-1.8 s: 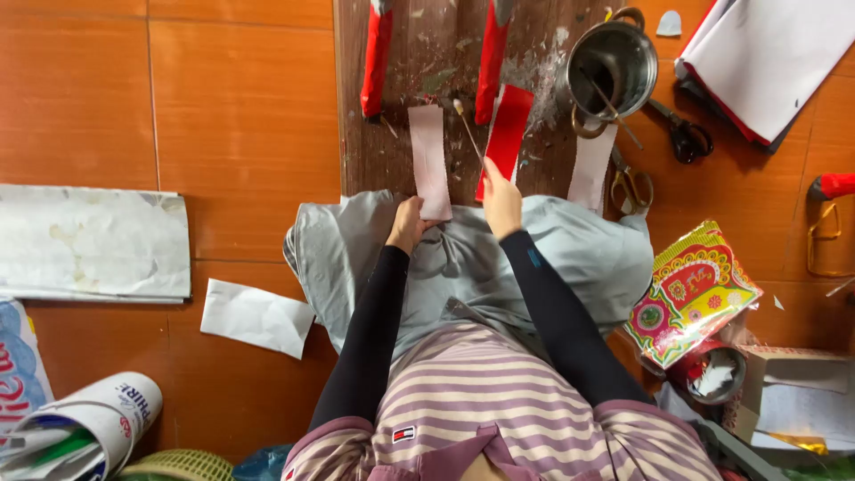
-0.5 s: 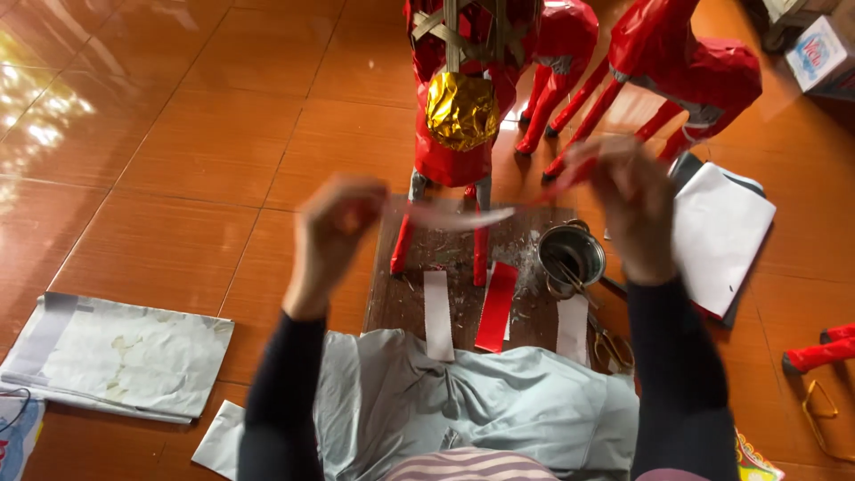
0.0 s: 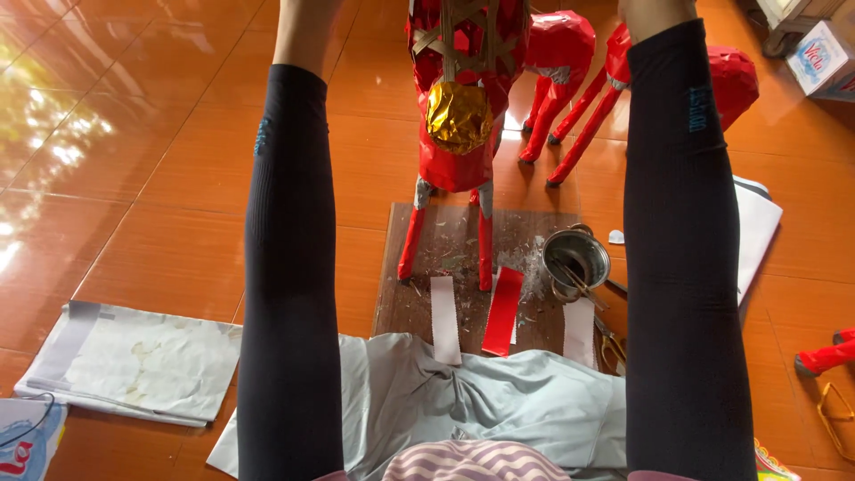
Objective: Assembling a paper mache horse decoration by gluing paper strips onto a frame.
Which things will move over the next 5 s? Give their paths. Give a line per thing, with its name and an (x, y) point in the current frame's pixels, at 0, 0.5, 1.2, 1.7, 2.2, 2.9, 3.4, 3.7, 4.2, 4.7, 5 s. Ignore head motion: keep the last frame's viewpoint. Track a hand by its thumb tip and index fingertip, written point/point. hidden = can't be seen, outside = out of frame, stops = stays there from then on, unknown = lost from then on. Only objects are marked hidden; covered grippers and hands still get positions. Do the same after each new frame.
wooden glue brush: (580, 283) (580, 283) (580, 283) (580, 283) (580, 283) (580, 283) (580, 283) (580, 283) (548, 277) (456, 330) (421, 321)
red paper strip with pale back: (418, 121) (375, 14) (375, 10) (375, 25) hidden hidden hidden hidden hidden hidden hidden
red paper strip with pale back: (445, 319) (445, 319) (445, 319) (445, 319) (445, 319) (445, 319) (445, 319) (439, 326) (443, 321) (430, 335) (424, 344)
left hand: outside outside outside (366, 7)/(378, 16) (375, 19)/(387, 32) (380, 69)/(410, 56) (423, 331)/(420, 330) (451, 394)/(429, 382) (447, 391)/(425, 381) (448, 393)/(450, 393) (447, 397)/(451, 398)

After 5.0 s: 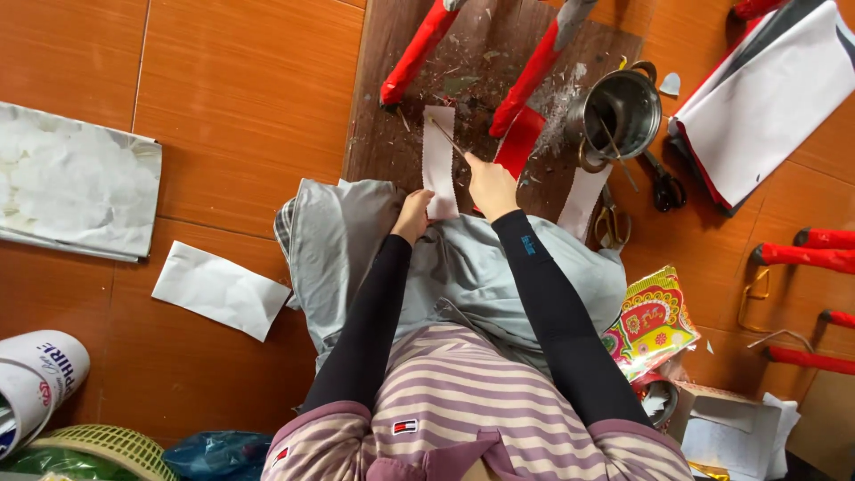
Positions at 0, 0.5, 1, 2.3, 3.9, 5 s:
wooden glue brush: (450, 139) (458, 228) (472, 149) (636, 149) (768, 257) (768, 257)
red paper strip with pale back: (440, 160) (440, 141) (448, 143) outside hidden hidden
left hand: (433, 188)/(435, 187) (431, 178)/(439, 179) (426, 180)/(436, 181) (466, 190)/(473, 158) unknown
right hand: (479, 169)/(469, 153) (483, 258)/(477, 246) (485, 197)/(479, 171) (623, 179)/(622, 168) unknown

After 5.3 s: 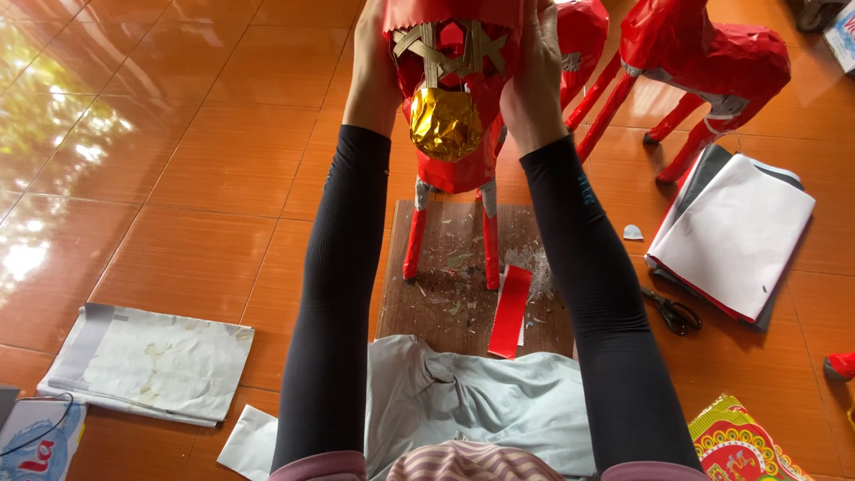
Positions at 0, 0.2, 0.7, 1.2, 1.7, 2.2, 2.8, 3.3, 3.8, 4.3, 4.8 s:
red paper strip with pale back: (509, 311) (509, 311) (509, 311) (509, 311) (532, 312) (495, 342) (493, 329) (490, 335) stops
left hand: outside (378, 3)/outside (384, 47)/(421, 38) (401, 342)/(415, 336) (439, 400)/(454, 400) (480, 391)/(493, 391) (471, 394)/(460, 366) (481, 383)/(484, 375) (473, 385)/(478, 371) (470, 375)/(475, 352) (474, 376)/(458, 340)
right hand: (534, 5)/outside (530, 27)/outside (501, 65)/(521, 29) (514, 382)/(516, 374) (528, 391)/(528, 386) (483, 454)/(482, 439) (510, 387)/(505, 381) (504, 387)/(511, 371) (506, 388)/(503, 384) (505, 378)/(497, 371) (488, 380)/(483, 365)

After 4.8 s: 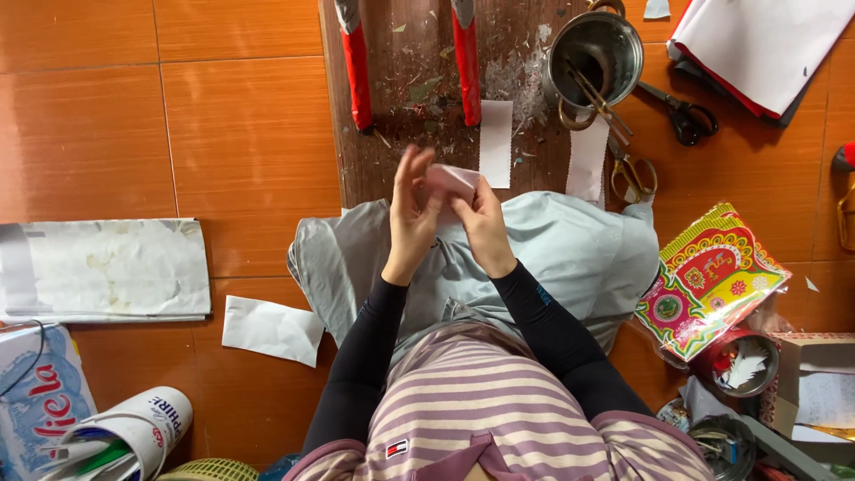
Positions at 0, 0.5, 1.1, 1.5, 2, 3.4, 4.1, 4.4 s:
wooden glue brush: (600, 104) (600, 104) (593, 94) (579, 108) (491, 164) (470, 201) (471, 91) (453, 140)
red paper strip with pale back: (452, 184) (497, 162) (493, 164) (491, 164) (505, 155) stops
red paper strip with pale back: hidden hidden hidden hidden (448, 155) (469, 210) (432, 162) (432, 144)
left hand: (440, 190)/(414, 149) (459, 204)/(458, 187) (459, 187)/(462, 176) (451, 191)/(453, 184) (435, 196)/(433, 186) (426, 163)/(442, 159) (427, 177)/(426, 167) (441, 184)/(440, 182)
right hand: (458, 192)/(451, 172) (535, 124)/(541, 112) (603, 121)/(604, 116) (604, 148)/(594, 135) (521, 205)/(518, 194) (490, 242)/(490, 239) (516, 133)/(512, 110) (494, 169)/(485, 148)

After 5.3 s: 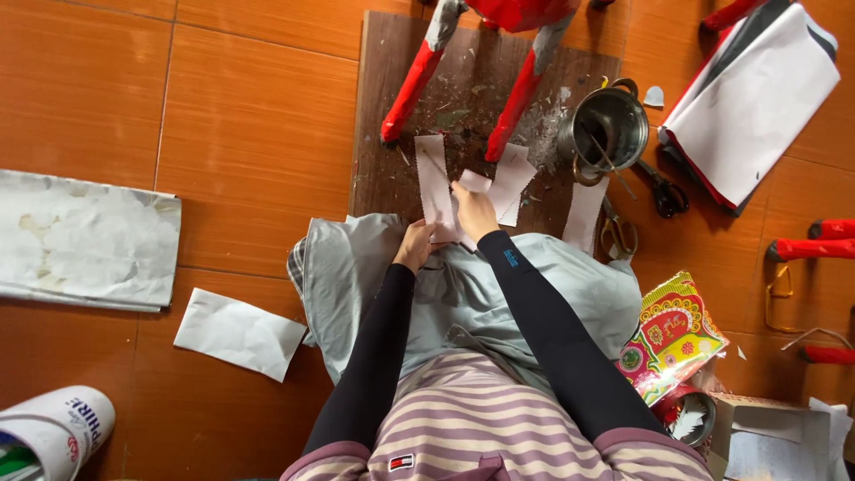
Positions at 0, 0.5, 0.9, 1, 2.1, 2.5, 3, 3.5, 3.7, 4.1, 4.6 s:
wooden glue brush: (445, 176) (463, 232) (474, 255) (485, 247) (554, 184) (577, 187) (611, 190) (653, 195) stops
red paper strip with pale back: (434, 184) (426, 168) (430, 175) (431, 174) (444, 168) (477, 188) (589, 221) hidden hidden hidden hidden
left hand: (435, 220)/(443, 218) (429, 209)/(440, 205) (427, 209)/(441, 207) (427, 209)/(440, 207) (431, 195)/(444, 195) (454, 185)/(469, 194) (485, 206)/(491, 179) unknown
right hand: (464, 199)/(454, 181) (489, 257)/(482, 246) (494, 281)/(487, 269) (505, 276)/(497, 263) (550, 203)/(557, 184) (555, 212)/(568, 187) (733, 252)/(730, 254) unknown

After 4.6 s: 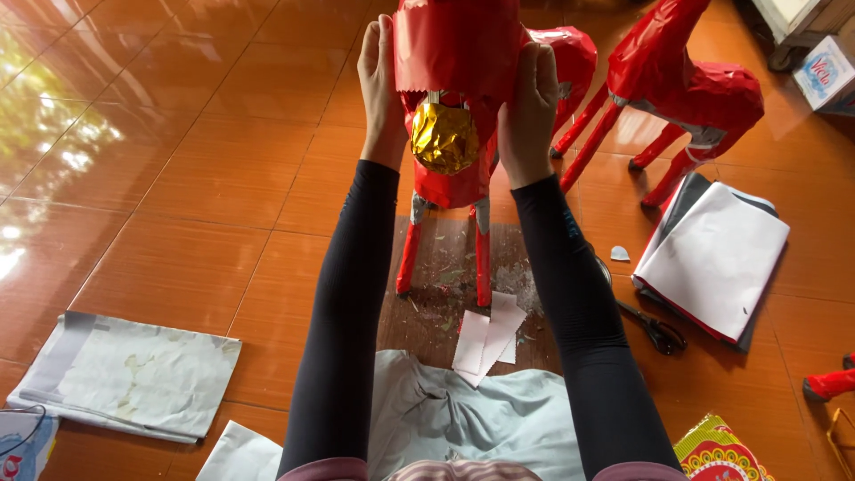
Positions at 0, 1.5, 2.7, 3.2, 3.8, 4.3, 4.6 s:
wooden glue brush: (582, 305) (582, 305) (526, 343) (435, 348) (438, 384) (465, 400) (445, 336)
red paper strip with pale back: (470, 343) (477, 354) (453, 339) (447, 383) (444, 372) stops
left hand: (383, 23)/(401, 37) (428, 332)/(429, 329) (445, 353)/(442, 329) (439, 388)/(435, 384) (442, 400)/(454, 398) (439, 391)/(453, 390) (438, 392)/(450, 393)
right hand: (519, 68)/(507, 57) (491, 373)/(483, 373) (565, 415)/(552, 407) (473, 384)/(466, 378) (489, 434)/(481, 423) (511, 458)/(505, 451) (481, 389)/(470, 369)

